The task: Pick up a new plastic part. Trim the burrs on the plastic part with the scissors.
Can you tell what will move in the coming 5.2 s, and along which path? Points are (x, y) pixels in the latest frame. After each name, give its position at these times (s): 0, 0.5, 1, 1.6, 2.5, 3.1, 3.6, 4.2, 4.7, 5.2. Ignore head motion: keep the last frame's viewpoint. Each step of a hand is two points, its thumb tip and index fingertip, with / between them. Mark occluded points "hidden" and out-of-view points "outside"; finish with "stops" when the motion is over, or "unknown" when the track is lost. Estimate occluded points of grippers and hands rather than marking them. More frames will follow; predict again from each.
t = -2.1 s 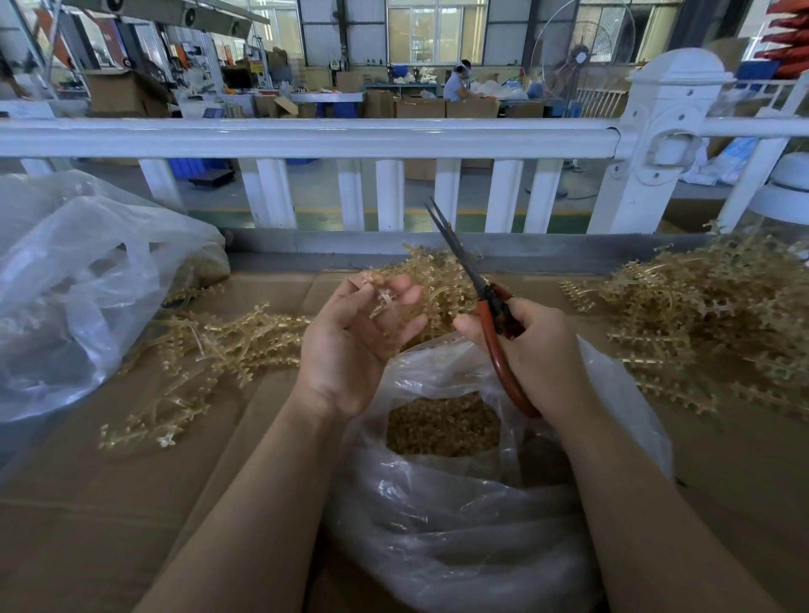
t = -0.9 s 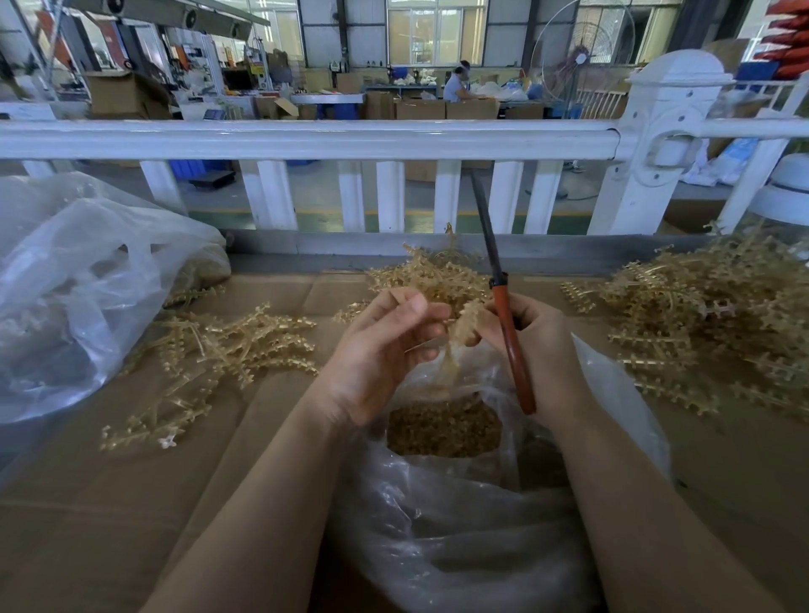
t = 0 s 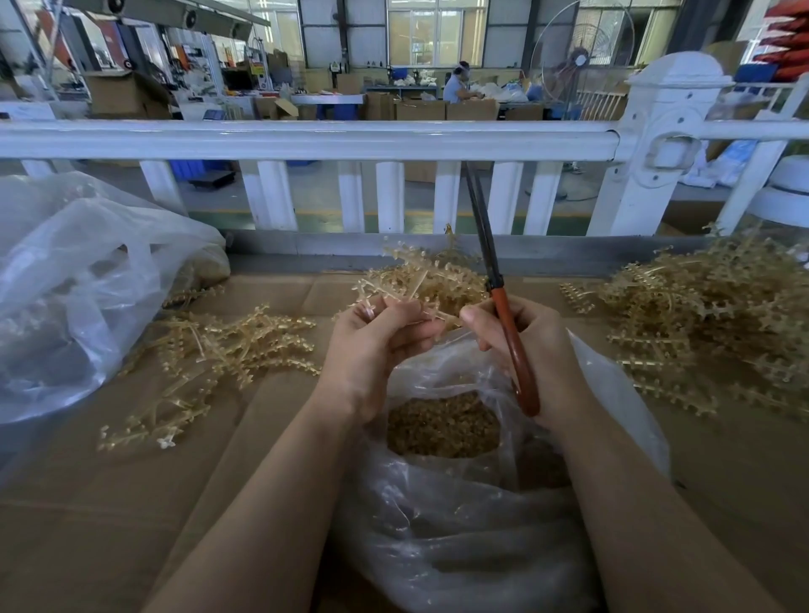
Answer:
red-handled scissors: (498, 291) (481, 299) (458, 329) (457, 328) (459, 326) (460, 330) (460, 327) stops
golden plastic sprig: (407, 291) (414, 289) (393, 282) (389, 281) (387, 276) (386, 276) (388, 279) (389, 278) (391, 291) (393, 291)
left hand: (421, 309)/(430, 319) (436, 319)/(439, 320) (404, 311)/(403, 307) (398, 313)/(389, 291) (400, 302)/(388, 288) (400, 303)/(388, 291) (400, 311)/(386, 287) (401, 307)/(389, 293) (408, 314)/(404, 309) (406, 317)/(407, 313)
right hand: (460, 309)/(467, 320) (448, 325)/(454, 334) (429, 357)/(459, 339) (427, 364)/(461, 339) (431, 356)/(459, 331) (432, 356)/(468, 349) (434, 352)/(461, 329) (436, 347)/(464, 336) (433, 349)/(467, 332) (432, 351)/(473, 334)

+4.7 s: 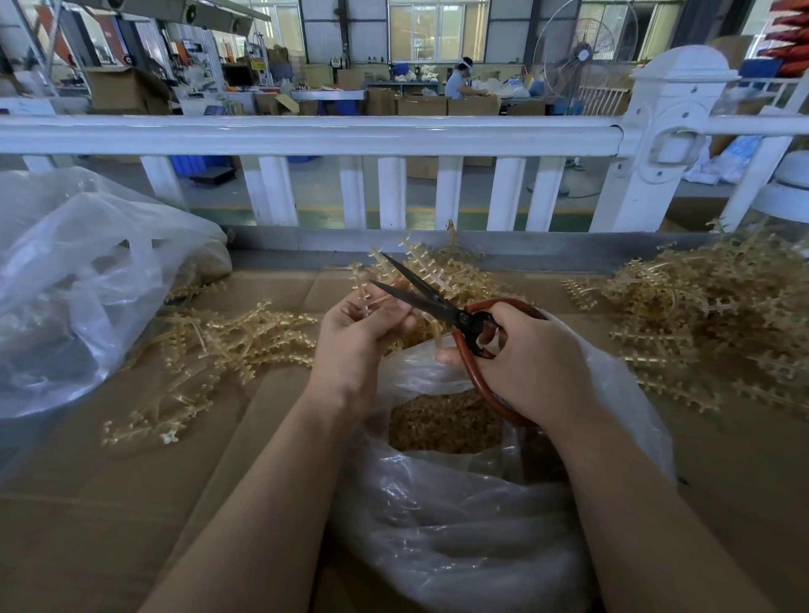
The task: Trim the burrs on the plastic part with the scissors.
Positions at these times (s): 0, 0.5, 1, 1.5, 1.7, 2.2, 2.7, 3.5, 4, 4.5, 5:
golden plastic sprig: (394, 286) (397, 286) (393, 287) (394, 284) (395, 284) (397, 281) (397, 288) (400, 289) (401, 288) (402, 303) (403, 297)
left hand: (411, 308)/(408, 303) (410, 311)/(410, 307) (412, 308)/(416, 308) (409, 306)/(410, 308) (411, 306)/(411, 308) (396, 288)/(402, 291) (406, 300)/(410, 299) (405, 301)/(412, 302) (413, 302)/(410, 301) (410, 302)/(416, 296) (405, 294)/(415, 296)
right hand: (437, 344)/(470, 327) (436, 346)/(476, 328) (442, 334)/(476, 329) (431, 340)/(481, 341) (435, 339)/(483, 341) (441, 343)/(474, 336) (437, 338)/(475, 333) (449, 332)/(478, 337) stops

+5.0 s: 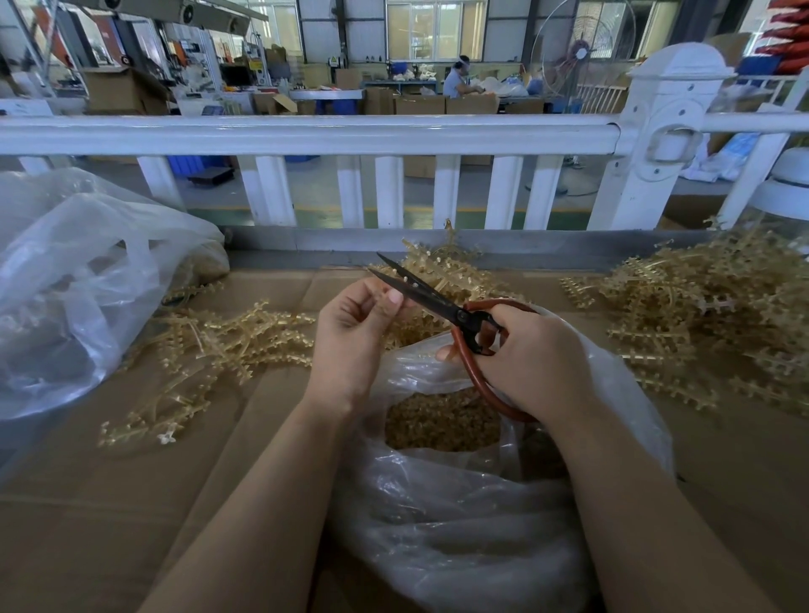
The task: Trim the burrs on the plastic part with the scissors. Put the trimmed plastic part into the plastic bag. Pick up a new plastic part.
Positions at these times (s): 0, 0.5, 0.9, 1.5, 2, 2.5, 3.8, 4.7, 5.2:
red-handled scissors: (464, 319) (462, 318) (459, 321) (460, 321) (456, 322) (474, 316) (489, 291) (468, 306) (457, 319)
golden plastic sprig: (399, 298) (399, 299) (401, 302) (405, 302) (403, 300) (407, 291) (417, 311) (384, 290) (376, 287)
left hand: (401, 295)/(411, 297) (408, 306)/(416, 307) (406, 308)/(417, 301) (412, 312)/(419, 311) (406, 304)/(422, 301) (374, 296)/(385, 302) (457, 331)/(450, 342) (410, 296)/(418, 300) (403, 290)/(406, 298)
right hand: (448, 329)/(475, 336) (436, 345)/(469, 331) (430, 343)/(468, 335) (434, 350)/(466, 343) (435, 346)/(466, 340) (446, 335)/(467, 344) (452, 335)/(460, 327) (446, 328)/(463, 331) (432, 345)/(458, 329)

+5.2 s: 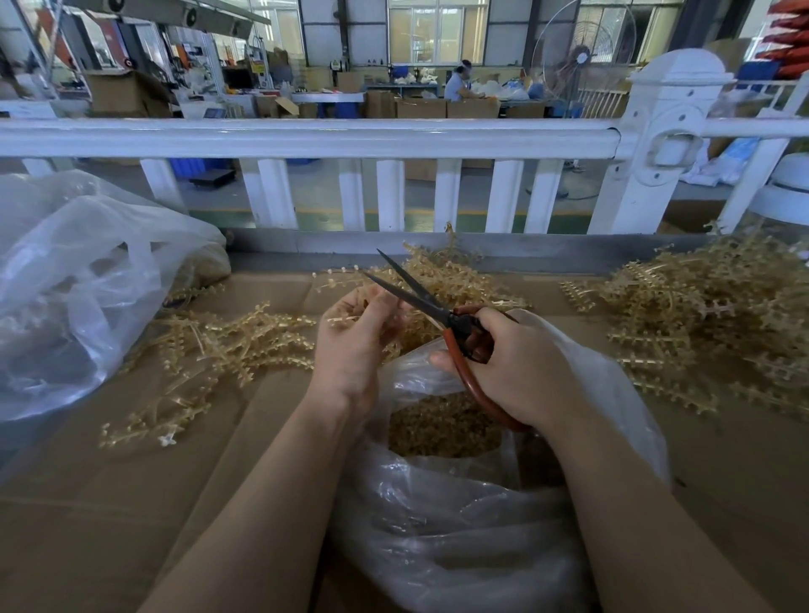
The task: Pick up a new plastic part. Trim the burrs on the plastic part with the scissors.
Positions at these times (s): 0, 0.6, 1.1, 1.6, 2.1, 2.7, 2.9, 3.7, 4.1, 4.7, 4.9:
left hand: (399, 294)/(401, 302) (400, 297)/(401, 299) (398, 302)/(398, 304) (395, 301)/(398, 301) (395, 300)/(402, 304) (409, 294)/(411, 300) (404, 295)/(409, 304) (410, 295)/(416, 302) (406, 296)/(415, 297) (403, 308)/(407, 307) (407, 315)/(416, 313)
right hand: (427, 350)/(453, 334) (428, 352)/(456, 331) (426, 355)/(464, 339) (427, 353)/(461, 332) (428, 348)/(463, 331) (430, 347)/(473, 340) (431, 347)/(469, 337) stops

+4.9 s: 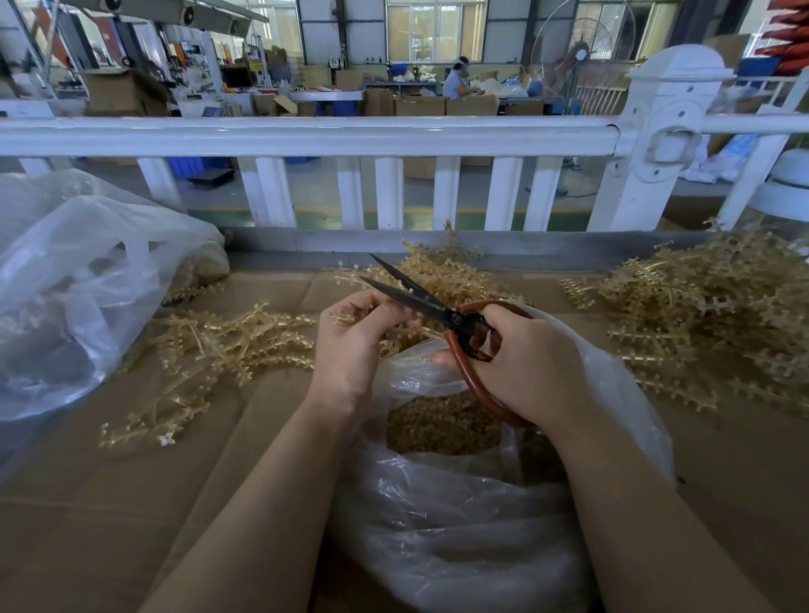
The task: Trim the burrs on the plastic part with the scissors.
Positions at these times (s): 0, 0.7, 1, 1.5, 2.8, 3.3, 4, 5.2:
golden plastic sprig: (379, 293) (386, 288) (387, 287) (390, 291) (394, 294) (397, 296) (401, 299) (402, 309)
left hand: (408, 311)/(417, 310) (403, 292)/(408, 288) (398, 293)/(406, 299) (402, 298)/(409, 307) (397, 294)/(401, 301) (403, 300)/(407, 306) (408, 305)/(410, 302) (409, 308)/(413, 300)

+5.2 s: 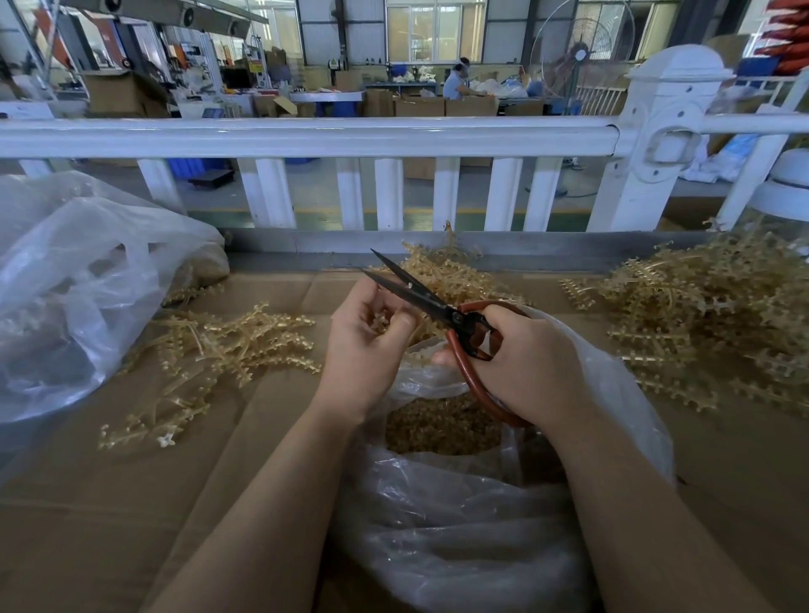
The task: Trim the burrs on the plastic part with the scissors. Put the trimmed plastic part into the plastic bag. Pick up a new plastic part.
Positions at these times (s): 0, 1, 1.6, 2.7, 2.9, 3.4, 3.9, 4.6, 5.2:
red-handled scissors: (458, 319) (456, 317) (487, 294) (490, 294) (490, 295) (486, 298) (480, 302) stops
golden plastic sprig: (402, 310) (403, 312) (420, 318) (311, 267) hidden hidden hidden hidden hidden
golden plastic sprig: hidden hidden hidden hidden hidden hidden (364, 319) (368, 290) (360, 261)
left hand: (409, 309)/(412, 300) (407, 307)/(408, 297) (422, 303)/(420, 299) (296, 277)/(309, 261) (254, 294)/(234, 247) (299, 332)/(260, 329) (392, 342)/(378, 318) (357, 300)/(352, 309) (375, 281)/(386, 268)
right hand: (436, 347)/(463, 333) (429, 346)/(464, 334) (459, 323)/(462, 332) (464, 314)/(477, 335) (462, 314)/(475, 335) (459, 318)/(469, 332) stops

